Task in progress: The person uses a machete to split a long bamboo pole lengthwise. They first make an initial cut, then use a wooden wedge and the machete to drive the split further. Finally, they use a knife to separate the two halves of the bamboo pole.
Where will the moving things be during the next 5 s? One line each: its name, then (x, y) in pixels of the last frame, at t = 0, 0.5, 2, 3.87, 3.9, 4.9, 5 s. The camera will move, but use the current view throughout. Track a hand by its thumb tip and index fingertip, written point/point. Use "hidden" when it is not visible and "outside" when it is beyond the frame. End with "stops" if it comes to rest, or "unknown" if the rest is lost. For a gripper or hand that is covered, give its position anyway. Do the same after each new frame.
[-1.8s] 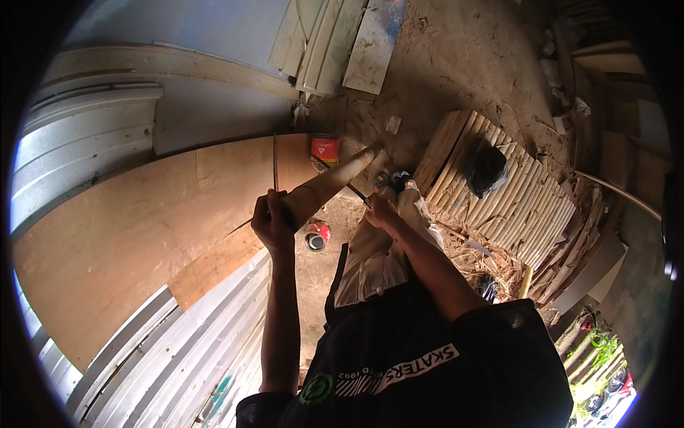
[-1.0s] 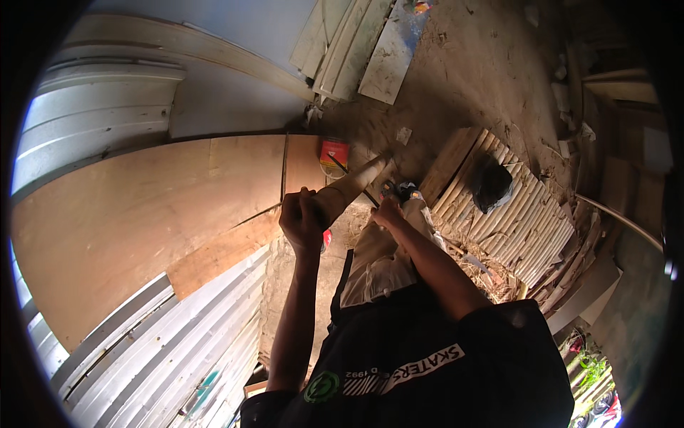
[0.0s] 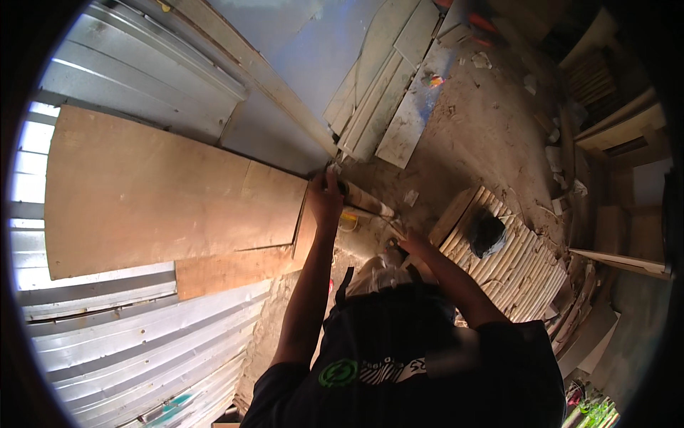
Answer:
long bamboo pole: (363, 200) (360, 207) (389, 212) (380, 214) (381, 213) (393, 192) (395, 195)
machete with wooden handle: (393, 227) (388, 234) (390, 232) (391, 244) (391, 244) (412, 225) (414, 220)
left hand: (329, 170)/(332, 179) (321, 184)/(327, 195) (356, 180)/(363, 187) (361, 221)/(367, 206) (363, 222)/(369, 206) (379, 174)/(375, 160) (382, 173)/(378, 158)
right hand: (398, 244)/(409, 225) (388, 256)/(401, 249) (384, 246)/(389, 248) (390, 267)/(400, 263) (390, 268)/(400, 265) (418, 244)/(422, 237) (427, 241)/(431, 232)

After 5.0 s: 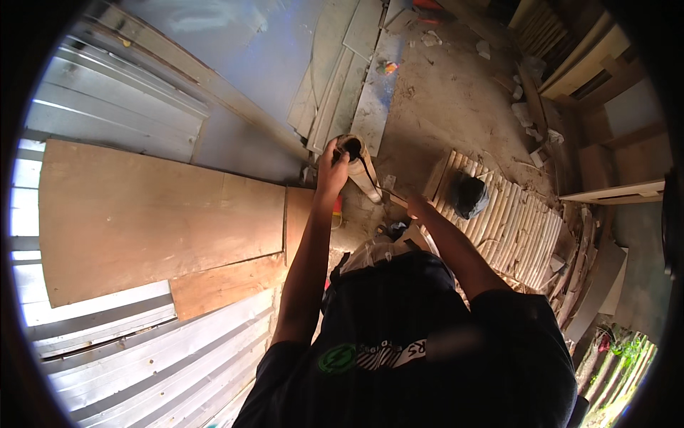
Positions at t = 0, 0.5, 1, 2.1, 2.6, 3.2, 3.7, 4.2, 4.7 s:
long bamboo pole: (362, 170) (376, 183) (380, 190) (345, 193) (341, 199) (371, 188) (418, 148) (408, 101) (406, 67)
machete with wooden handle: (393, 198) (393, 212) (391, 219) (370, 220) (368, 219) (399, 217) (441, 195) (455, 167) (494, 122)
left hand: (344, 151)/(338, 140) (369, 152)/(360, 160) (368, 167)/(359, 178) (303, 175)/(309, 190) (275, 186)/(295, 191) (294, 195)/(308, 181) (374, 184)/(368, 185) (371, 157)/(359, 167) (384, 109)/(375, 128)
right hand: (410, 216)/(412, 206) (396, 232)/(410, 233) (402, 242)/(410, 234) (384, 239)/(387, 229) (384, 236)/(384, 223) (415, 230)/(417, 218) (473, 208)/(470, 189) (497, 182)/(495, 165) (549, 155)/(545, 121)

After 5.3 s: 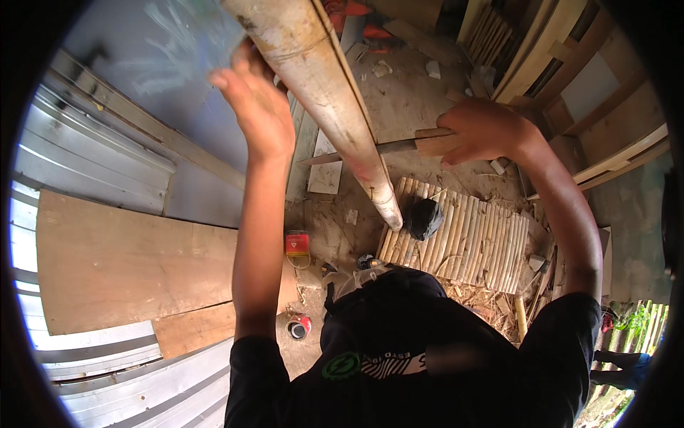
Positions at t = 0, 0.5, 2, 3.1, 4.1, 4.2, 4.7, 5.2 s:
long bamboo pole: (333, 105) (296, 103) (314, 98) (288, 101) (333, 88) (354, 82) (392, 69) (386, 61)
machete with wooden handle: (411, 144) (376, 186) (370, 202) (360, 204) (410, 179) (426, 181) (442, 193) (403, 205)
left hand: (220, 71)/(255, 39) (238, 29)/(226, 34) (269, 39)/(261, 26) (239, 41)/(233, 38) (318, 7)/outside outside outside outside
right hand: (452, 166)/(449, 133) (378, 204)/(385, 172) (376, 213)/(355, 222) (347, 195)/(341, 198) (430, 187)/(403, 202) (445, 190)/(421, 206) outside outside

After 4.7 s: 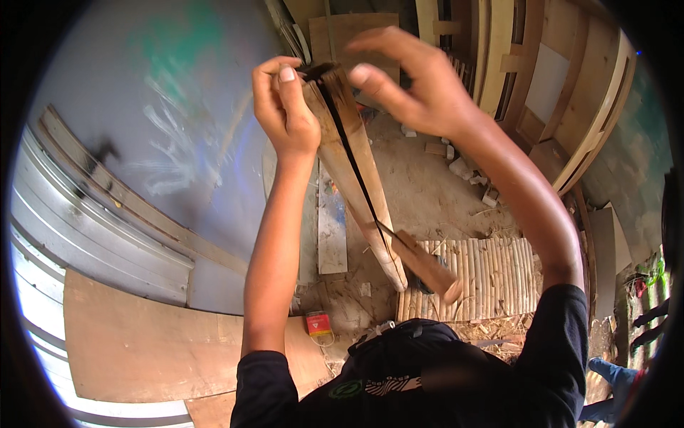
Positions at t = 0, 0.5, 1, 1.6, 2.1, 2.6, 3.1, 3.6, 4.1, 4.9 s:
long bamboo pole: (354, 171) (347, 168) (336, 165) (353, 153) (353, 155) (352, 176) (381, 196) (386, 199) (372, 171) (352, 209)
machete with wooden handle: (411, 253) (381, 270) (383, 238) (395, 242) (393, 250) (398, 264) (405, 227) (412, 234) (400, 264) (400, 297)
left hand: (287, 70)/(300, 65) (298, 67)/(314, 72) (314, 64)/(308, 73) (332, 49)/(327, 60) (340, 46)/(327, 69) (350, 53)/(345, 84) (419, 53)/(405, 82) (449, 69)/(421, 93) (371, 52)/(364, 73) (364, 100)/(356, 135)
right hand: (359, 77)/(357, 47) (323, 119)/(339, 86) (378, 173)/(396, 136) (403, 272)/(414, 239) (391, 272)/(405, 261) (391, 293)/(408, 300) (470, 232)/(430, 236) (428, 228)/(443, 223) (404, 298)/(414, 281) (423, 295)/(393, 305)

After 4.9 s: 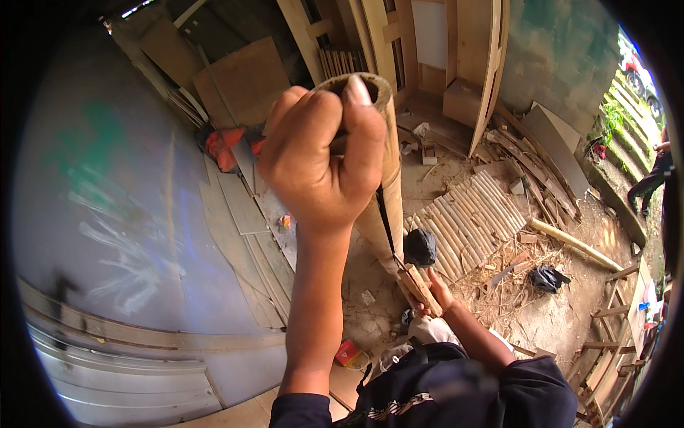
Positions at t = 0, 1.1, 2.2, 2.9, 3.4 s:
long bamboo pole: (379, 203) (389, 186) (378, 144) (388, 131) (405, 132)
machete with wooden handle: (414, 281) (425, 230) (413, 242) (411, 252) (442, 182)
left hand: (347, 87)/(344, 130) (378, 60)/(366, 99) (329, 23)/(322, 50) (332, 29)/(336, 49) (375, 27)/(364, 55)
right hand: (432, 267)/(411, 291) (448, 189)/(422, 217) (415, 252)/(423, 232) (422, 230)/(396, 265) (468, 193)/(450, 228)

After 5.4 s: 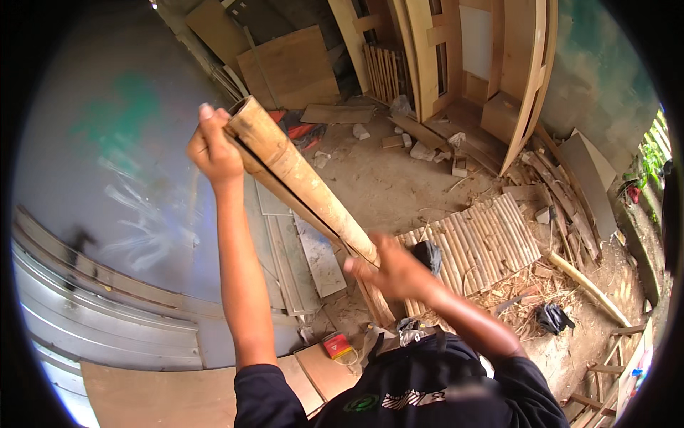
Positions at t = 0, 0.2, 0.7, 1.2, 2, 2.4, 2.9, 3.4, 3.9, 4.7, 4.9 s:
long bamboo pole: (299, 187) (289, 197) (347, 178) (350, 159) (399, 165) (445, 178) (454, 185) (410, 170) (389, 163) (353, 158) (348, 152)
machete with wooden handle: (367, 284) (351, 270) (405, 248) (402, 246) (439, 231) (462, 228) (468, 233) (447, 237) (399, 279) (398, 287) (398, 271)
left hand: (206, 108)/(231, 118) (181, 129)/(208, 131) (313, 41)/(311, 73) (329, 37)/(327, 73) (418, 26)/(410, 55) (501, 44)/(484, 68) (514, 52)/(496, 75) (421, 24)/(413, 49) (360, 26)/(356, 43) (348, 209)/(341, 193) (355, 192)/(316, 161)
right hand: (354, 255)/(379, 224) (353, 295)/(364, 281) (402, 269)/(421, 266) (392, 254)/(403, 252) (441, 256)/(461, 262) (491, 248)/(490, 222) (490, 258)/(488, 244) (440, 219)/(468, 175) (387, 253)/(382, 269) (384, 269)/(383, 279) (382, 271)/(382, 282)

